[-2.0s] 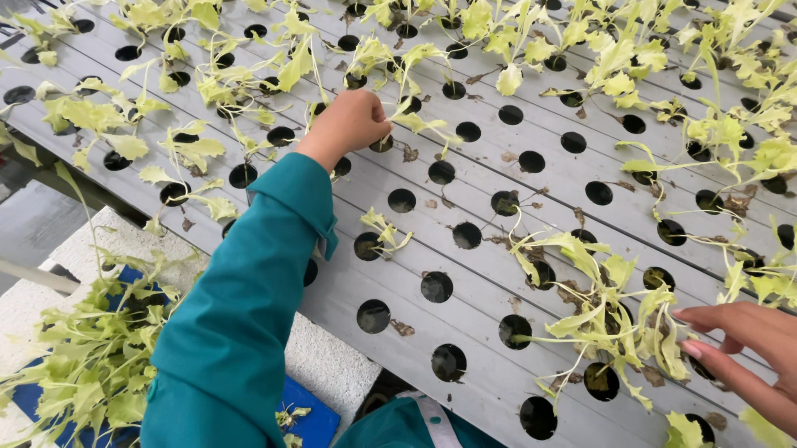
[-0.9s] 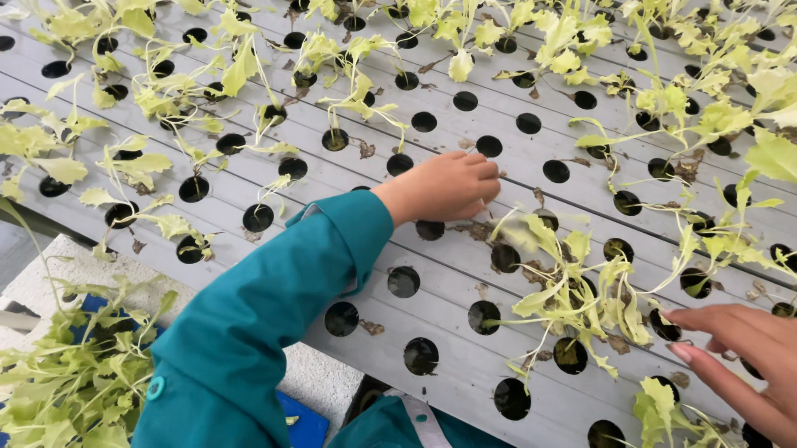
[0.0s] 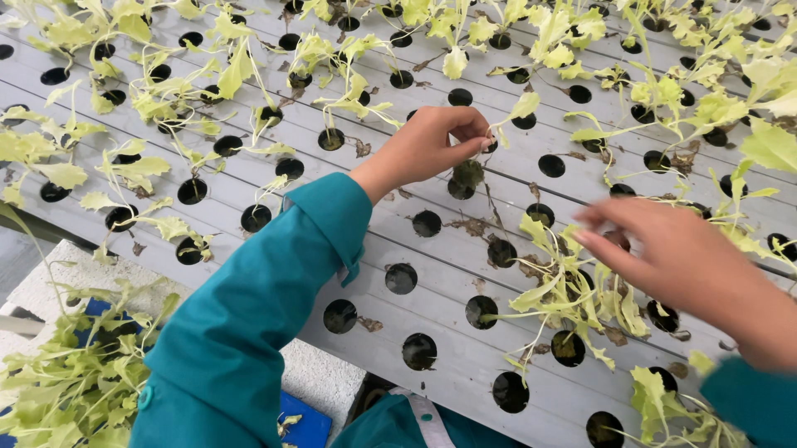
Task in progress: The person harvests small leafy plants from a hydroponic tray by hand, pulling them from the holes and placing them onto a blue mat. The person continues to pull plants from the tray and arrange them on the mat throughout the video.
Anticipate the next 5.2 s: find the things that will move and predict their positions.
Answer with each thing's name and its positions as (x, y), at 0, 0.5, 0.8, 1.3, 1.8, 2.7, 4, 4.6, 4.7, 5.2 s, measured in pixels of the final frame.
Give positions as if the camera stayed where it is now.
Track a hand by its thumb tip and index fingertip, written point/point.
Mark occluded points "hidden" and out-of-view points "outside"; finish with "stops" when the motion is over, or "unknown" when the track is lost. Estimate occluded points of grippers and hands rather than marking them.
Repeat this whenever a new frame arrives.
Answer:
small seedling with root plug: (488, 139) (466, 115) (463, 124) (425, 75) (430, 84) (435, 94) (458, 127) stops
large broad-leaved lettuce seedling: (548, 47) (548, 47) (548, 47) (548, 47) (548, 47) (548, 47) (550, 35) (535, 30) (544, 17) (479, 37)
left hand: (488, 150)/(489, 149) (468, 130)/(468, 128) (469, 127)/(467, 129) (436, 63)/(432, 68) (430, 79)/(430, 88) (430, 100)/(430, 104) (423, 205)/(423, 175) (430, 187)/(430, 173) (430, 185)/(430, 169) (452, 126)/(446, 77)
right hand: (579, 247)/(580, 236) (508, 190)/(516, 195) (506, 218)/(512, 221) (521, 242)/(530, 246) (536, 221)/(535, 227) (515, 248)/(512, 242) (536, 73)/(551, 61) (527, 65)/(531, 56) (538, 52)/(541, 41) (476, 81)/(490, 80)

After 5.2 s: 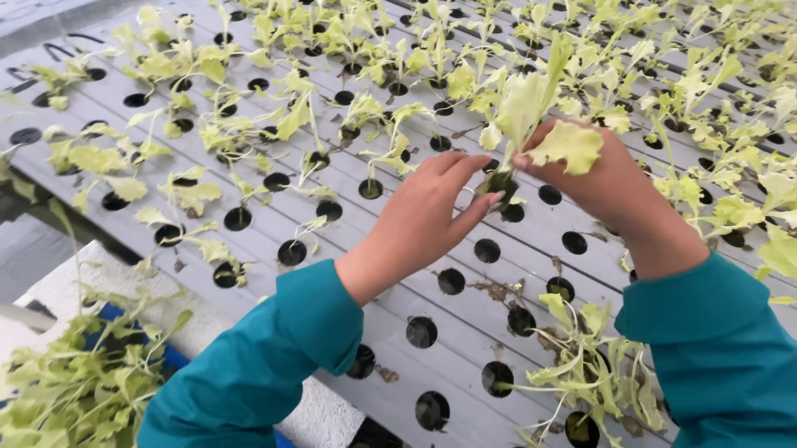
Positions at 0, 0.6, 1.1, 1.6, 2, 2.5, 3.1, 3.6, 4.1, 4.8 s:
large broad-leaved lettuce seedling: (526, 134) (404, 196) (344, 227) (274, 229) (179, 276) (114, 299) (73, 355) (165, 358) (159, 366) hidden
left hand: (495, 208)/(493, 165) (371, 259)/(373, 249) (314, 280)/(329, 276) (267, 334)/(254, 309) (225, 323)/(201, 329) (124, 389)/(129, 391) outside outside outside outside
right hand: (519, 170)/(531, 170) (402, 246)/(406, 230) (343, 284)/(354, 270) (279, 275)/(294, 258) (179, 325)/(202, 310) (108, 354)/(135, 339) (79, 400)/(105, 380) (189, 386)/(199, 383) (224, 403)/(239, 402) (311, 434)/(318, 398)

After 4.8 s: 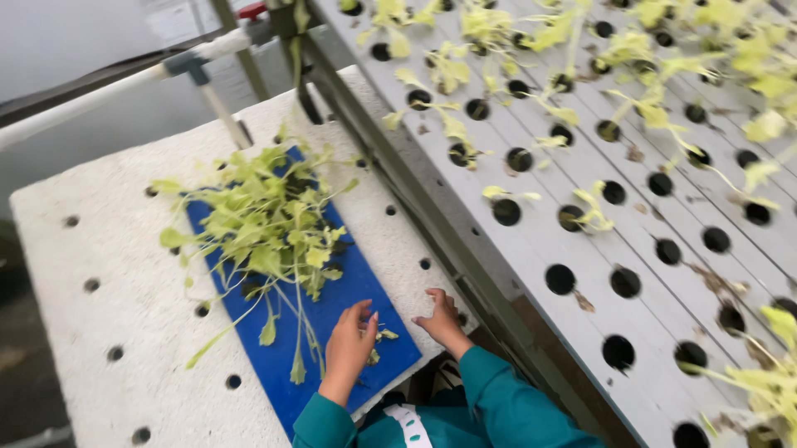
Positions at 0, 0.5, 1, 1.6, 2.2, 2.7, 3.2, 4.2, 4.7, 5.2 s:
long-stemmed lettuce seedling: hidden hidden outside outside outside outside outside (689, 140) (428, 133) (242, 234)
left hand: (378, 324)/(372, 309) (589, 347)/(587, 346) outside outside outside outside outside (714, 166)/(691, 173) (431, 156)/(427, 149) (251, 257)/(239, 239)
right hand: (415, 325)/(428, 300) outside/(616, 432) outside outside outside outside outside (696, 196)/(685, 211) (504, 217)/(510, 223) (354, 314)/(359, 311)

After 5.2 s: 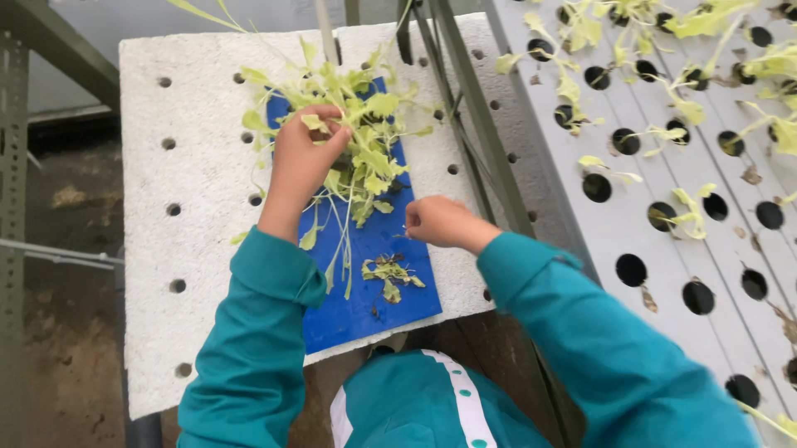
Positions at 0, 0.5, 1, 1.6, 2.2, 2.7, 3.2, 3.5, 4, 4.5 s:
long-stemmed lettuce seedling: (342, 122) (289, 181) (292, 199) (275, 184) hidden hidden hidden hidden hidden hidden
left hand: (349, 142)/(342, 123) (304, 201)/(296, 192) (305, 212)/(299, 208) (298, 203)/(290, 197) (374, 177)/(353, 171) (511, 199)/(507, 192) (559, 201)/(557, 195) (541, 189)/(539, 181) (492, 176)/(487, 168) (472, 174)/(468, 167)
right hand: (410, 241)/(414, 241) (410, 286)/(410, 282) (405, 288)/(410, 285) (410, 293)/(411, 290) (429, 180)/(428, 172) outside outside outside outside outside

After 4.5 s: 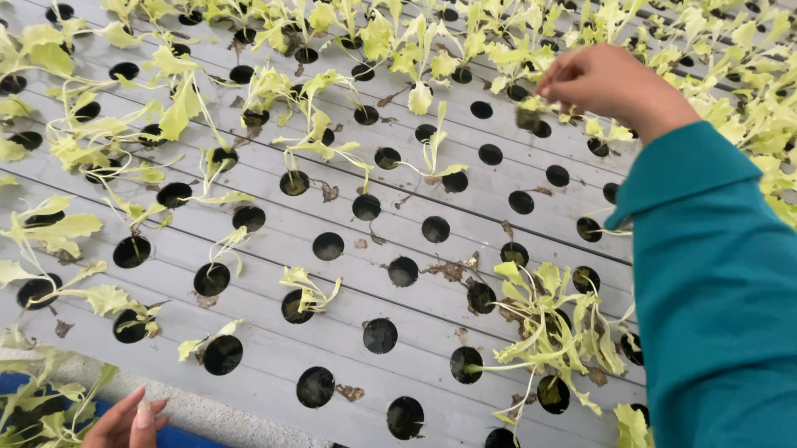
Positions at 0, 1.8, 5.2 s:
left hand: (149, 410)/(148, 395) (113, 390)/(126, 382) (78, 337)/(71, 322)
right hand: (547, 95)/(542, 109) (591, 83)/(585, 84) (629, 115)/(627, 100)

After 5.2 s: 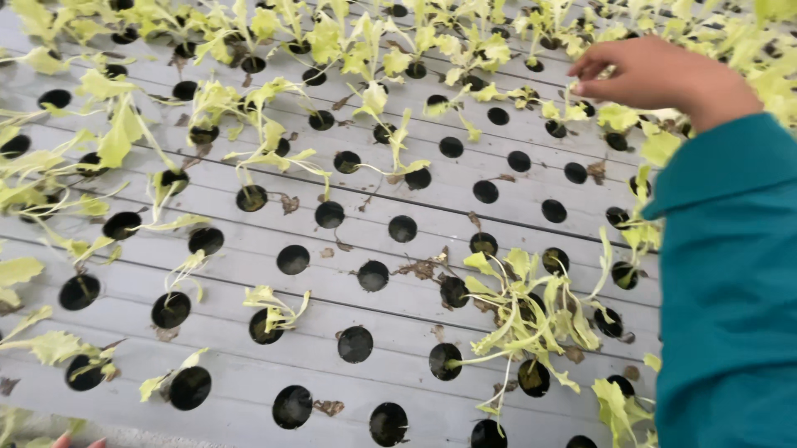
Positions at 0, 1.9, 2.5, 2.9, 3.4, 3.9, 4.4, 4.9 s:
wilted leafy seedling: hidden (522, 274) (506, 271) (487, 275) (481, 271) (491, 265) (501, 242) (507, 270)
right hand: (576, 95)/(573, 80) (512, 276)/(495, 282) (513, 283)/(510, 272) (507, 263)/(508, 261) (507, 256)/(507, 254) (513, 248)/(507, 249) (518, 226)/(512, 225) (512, 248)/(501, 241)

